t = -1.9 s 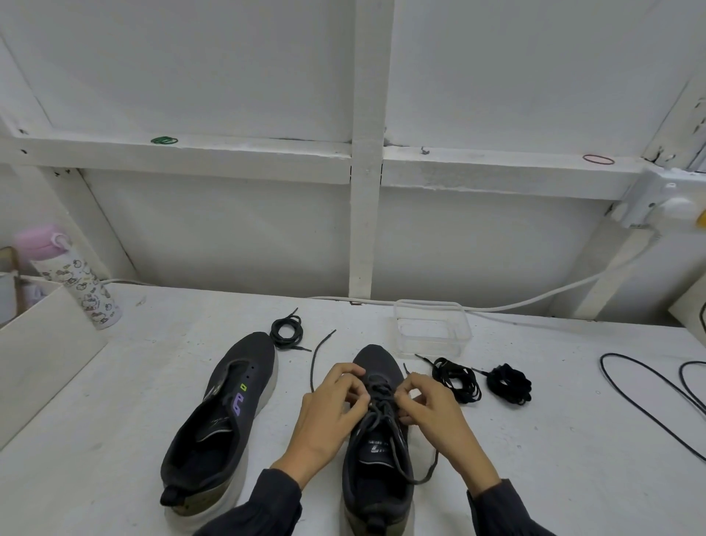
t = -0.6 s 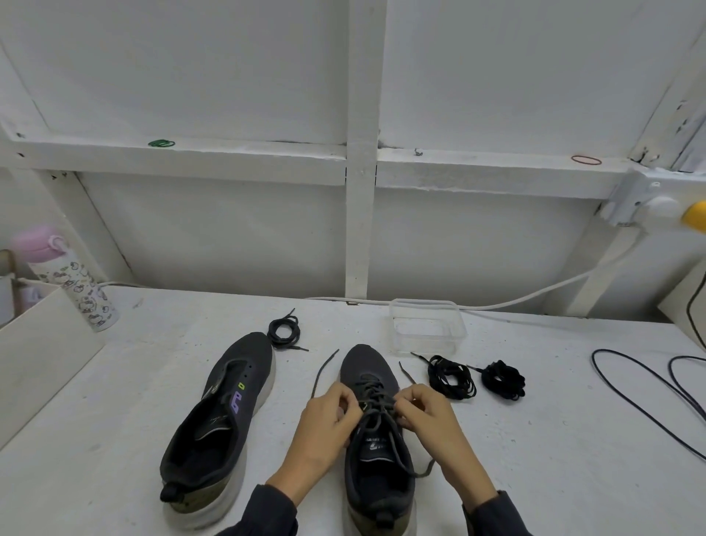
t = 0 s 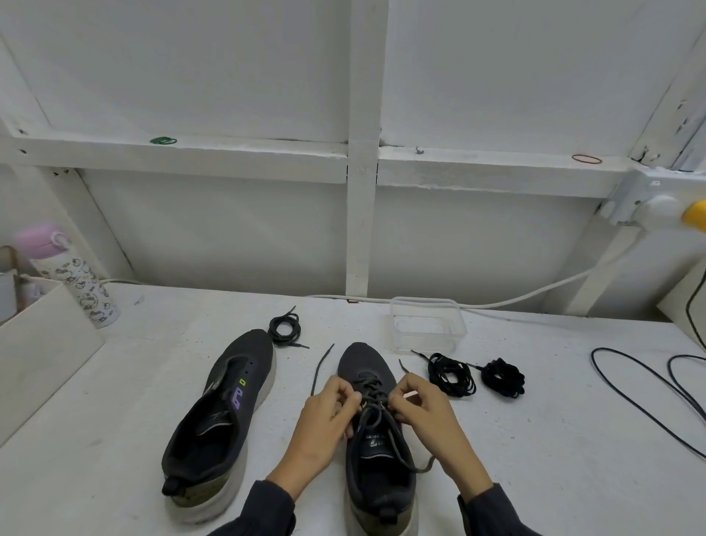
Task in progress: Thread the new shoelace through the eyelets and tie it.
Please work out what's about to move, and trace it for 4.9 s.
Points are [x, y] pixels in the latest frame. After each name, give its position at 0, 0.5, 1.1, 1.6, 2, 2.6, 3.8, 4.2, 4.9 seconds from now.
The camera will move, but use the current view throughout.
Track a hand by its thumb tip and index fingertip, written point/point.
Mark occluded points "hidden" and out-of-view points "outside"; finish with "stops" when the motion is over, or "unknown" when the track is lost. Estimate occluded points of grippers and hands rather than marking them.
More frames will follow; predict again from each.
dark grey shoelace: [375, 409] [374, 410] [372, 407] [373, 408] [372, 407] [371, 408] [370, 412] [370, 401] [379, 358]
left hand: [359, 395]/[355, 404] [343, 386]/[343, 397] [359, 412]/[353, 415] [357, 409]/[357, 421] [371, 401]/[366, 412] [358, 393]/[354, 404] [360, 413]/[354, 428] [373, 393]/[372, 371] [403, 431]/[347, 368]
right hand: [390, 399]/[394, 408] [392, 405]/[394, 411] [385, 413]/[386, 415] [393, 410]/[395, 421] [379, 404]/[386, 415] [382, 401]/[388, 414] [391, 467]/[416, 450] [355, 435]/[359, 421] [360, 352]/[378, 353]

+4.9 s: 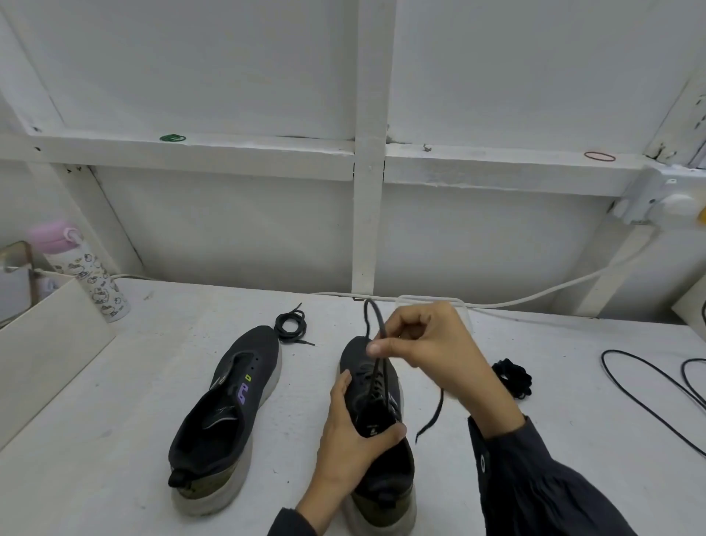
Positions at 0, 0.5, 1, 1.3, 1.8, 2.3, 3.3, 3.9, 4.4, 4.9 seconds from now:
dark grey shoelace: [383, 356] [378, 330] [368, 314] [378, 320] [389, 331] [377, 325] [385, 325] [391, 330] [377, 334] [374, 387]
left hand: [407, 429]/[352, 366] [408, 427]/[365, 368] [407, 426]/[367, 370] [386, 366]/[381, 354] [366, 307]/[381, 307] [378, 293]/[386, 313] [382, 332]/[381, 313] [328, 313]/[351, 358] [355, 327]/[357, 329] [315, 374]/[313, 366]
right hand: [364, 350]/[382, 351] [357, 311]/[380, 315] [353, 290]/[373, 297] [368, 286]/[395, 292] [400, 281]/[402, 270] [376, 297]/[385, 286] [390, 312]/[389, 329] [403, 312]/[396, 327] [393, 328]/[391, 341] [440, 394]/[442, 398]

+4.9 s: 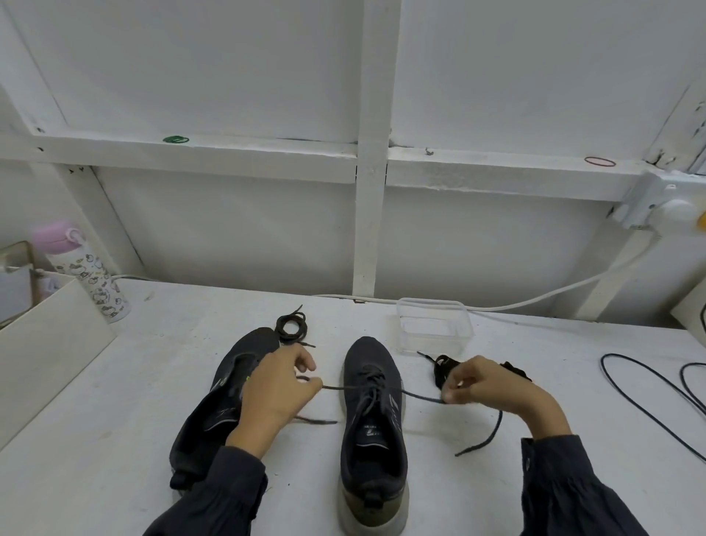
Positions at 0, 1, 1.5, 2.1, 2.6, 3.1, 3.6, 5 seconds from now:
dark grey shoelace: [375, 389] [375, 404] [373, 408] [376, 411] [380, 398] [377, 386] [372, 384] [379, 398]
left hand: [317, 376]/[315, 368] [331, 405]/[334, 411] [360, 407]/[358, 410] [341, 393]/[323, 418] [335, 352]/[358, 364] [351, 335]/[375, 350] [357, 358]/[374, 338] [371, 390]/[381, 382]
right hand: [441, 397]/[443, 400] [420, 415]/[422, 416] [386, 409]/[392, 411] [418, 420]/[427, 430] [405, 354]/[398, 371] [396, 341]/[378, 352] [381, 367]/[369, 345] [381, 394]/[377, 397]

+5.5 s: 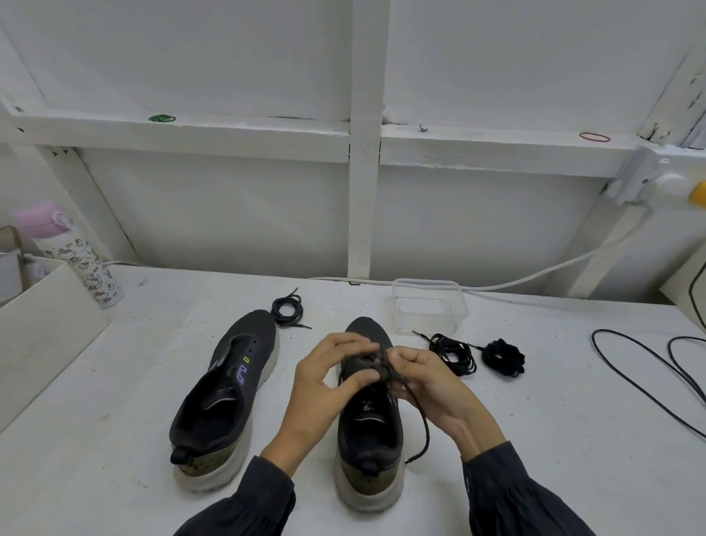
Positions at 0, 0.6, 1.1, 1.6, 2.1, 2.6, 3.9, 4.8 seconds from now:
dark grey sneaker: [370, 414] [370, 414] [370, 414] [382, 417] [212, 340] stops
dark grey shoelace: [381, 370] [370, 382] stops
dark grey shoelace: [288, 311] [288, 311] [288, 311] [288, 311] [288, 311] [288, 311] [255, 287] [310, 319]
left hand: [377, 369]/[374, 344] [305, 376]/[306, 369] [305, 372]/[301, 345] [371, 370]/[362, 347] [273, 336]/[274, 304] [224, 360]/[224, 336] [226, 278]/[228, 279] [169, 303]/[168, 283]
right hand: [382, 357]/[379, 366] [426, 390]/[424, 396] [413, 361]/[417, 341] [387, 366]/[398, 347] [350, 331]/[388, 293] [223, 353]/[251, 333] [271, 277]/[267, 278] [325, 273]/[328, 276]

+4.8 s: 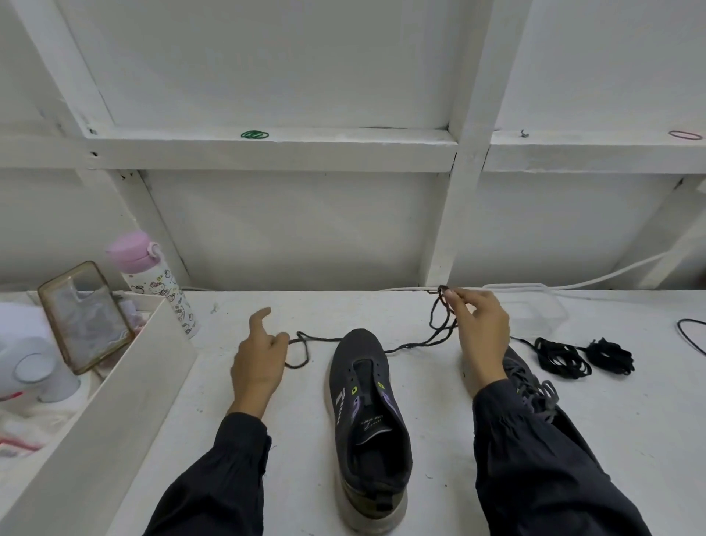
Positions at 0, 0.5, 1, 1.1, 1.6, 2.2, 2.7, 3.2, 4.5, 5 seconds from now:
dark grey shoelace: [425, 335] [379, 300] [387, 285] [391, 281] [414, 318] [392, 304] [376, 300] [365, 270] [354, 300] [391, 298]
left hand: [279, 331]/[270, 309] [377, 302]/[360, 272] [305, 299]/[320, 303] [294, 296]/[308, 302] [353, 313]/[355, 308] [366, 289]/[387, 292] [306, 248]/[320, 249] [310, 237]/[324, 229] [396, 340]/[400, 332] [371, 337]/[376, 353]
right hand: [448, 288]/[447, 290] [409, 255]/[392, 255] [515, 239]/[507, 252] [524, 241]/[516, 255] [451, 265]/[462, 224] [404, 255]/[395, 264] [418, 264]/[421, 281] [399, 300]/[392, 308] [416, 266]/[405, 263] [434, 309]/[433, 309]

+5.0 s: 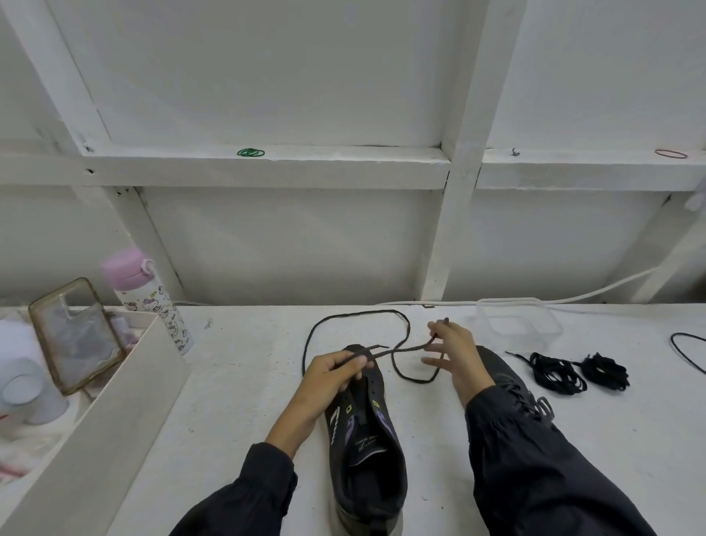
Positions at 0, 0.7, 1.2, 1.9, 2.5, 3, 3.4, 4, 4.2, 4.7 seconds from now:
left hand: [365, 355]/[371, 371] [343, 367]/[353, 377] [357, 359]/[360, 384] [352, 379]/[354, 375] [366, 385]/[366, 385] [369, 385]/[369, 383] [367, 390]/[366, 390] [351, 371]/[355, 373] [338, 369]/[343, 373] [334, 385]/[338, 385]
right hand: [429, 325]/[428, 325] [437, 307]/[446, 293] [361, 375]/[363, 370] [382, 375]/[378, 378] [381, 370]/[379, 378] [374, 386]/[375, 385] [363, 393]/[367, 374] [362, 380]/[348, 363] [356, 368]/[359, 371] [359, 378]/[356, 373]

